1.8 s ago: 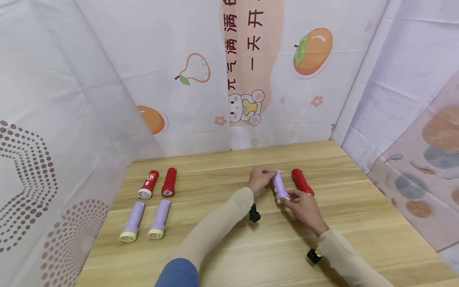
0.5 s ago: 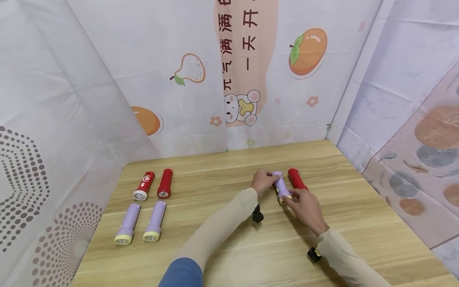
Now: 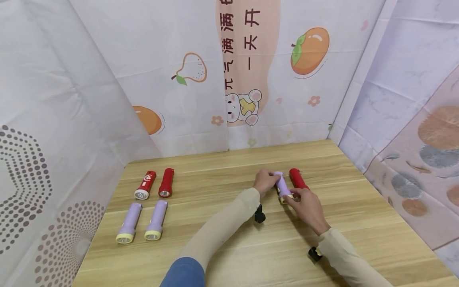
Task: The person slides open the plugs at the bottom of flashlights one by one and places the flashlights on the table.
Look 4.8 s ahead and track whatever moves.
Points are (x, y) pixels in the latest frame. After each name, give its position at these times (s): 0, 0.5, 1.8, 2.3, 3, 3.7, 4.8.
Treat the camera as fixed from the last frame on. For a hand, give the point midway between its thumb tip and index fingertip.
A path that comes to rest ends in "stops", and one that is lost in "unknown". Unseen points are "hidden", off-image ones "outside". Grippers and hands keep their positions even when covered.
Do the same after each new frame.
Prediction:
left hand: (279, 179) (279, 177) (270, 176) (263, 183) (249, 196) (241, 209) (217, 197)
right hand: (286, 196) (287, 196) (286, 193) (275, 194) (258, 205) (250, 214) (236, 214)

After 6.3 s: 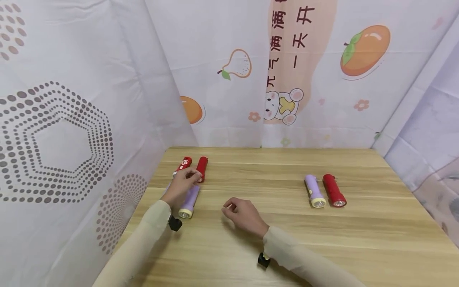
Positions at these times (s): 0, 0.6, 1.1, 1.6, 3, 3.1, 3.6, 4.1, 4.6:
left hand: (197, 175) (189, 177) (190, 179) (192, 182) (193, 188) (193, 188) (191, 187) (189, 186) (187, 184)
right hand: (220, 212) (203, 215) (196, 217) (192, 216) (187, 215) stops

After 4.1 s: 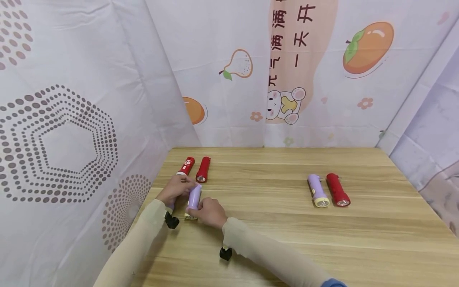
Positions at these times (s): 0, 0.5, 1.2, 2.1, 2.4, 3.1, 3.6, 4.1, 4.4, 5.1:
purple flashlight with yellow head: (194, 201) (193, 200) (197, 199) (210, 199) (217, 198) (231, 200) (239, 200) (248, 201) (252, 201) (259, 202)
left hand: (192, 186) (190, 184) (194, 183) (208, 182) (214, 182) (227, 183) (235, 183) (244, 184) (248, 184) (255, 185)
right hand: (189, 216) (189, 214) (194, 214) (207, 213) (215, 212) (229, 213) (238, 213) (248, 214) (253, 214) (259, 216)

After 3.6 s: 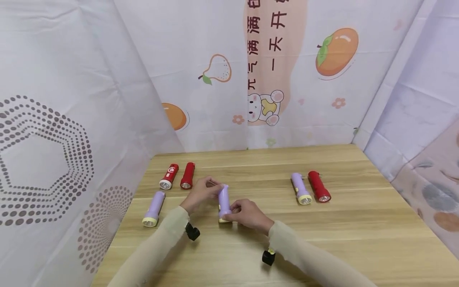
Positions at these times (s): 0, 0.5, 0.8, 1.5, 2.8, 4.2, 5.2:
purple flashlight with yellow head: (224, 203) (233, 204) (237, 204) (245, 204) (247, 203) (248, 203) (249, 208)
left hand: (219, 186) (228, 187) (233, 187) (240, 187) (244, 186) (247, 191) (247, 201)
right hand: (224, 217) (234, 217) (238, 217) (245, 218) (247, 215) stops

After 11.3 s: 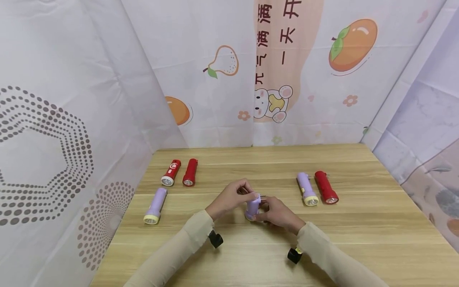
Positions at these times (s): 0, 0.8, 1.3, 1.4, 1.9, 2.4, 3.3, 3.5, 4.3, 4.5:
purple flashlight with yellow head: (252, 207) (253, 207) (252, 207) (252, 207) (253, 207) (253, 207) (256, 202) (257, 201) (263, 197) (264, 196)
left hand: (253, 197) (251, 198) (251, 201) (251, 200) (251, 200) (251, 200) (255, 189) (255, 187) (261, 182) (260, 180)
right hand: (251, 213) (250, 213) (250, 213) (251, 213) (251, 215) (253, 216) (256, 214) (257, 214) (264, 209) (265, 209)

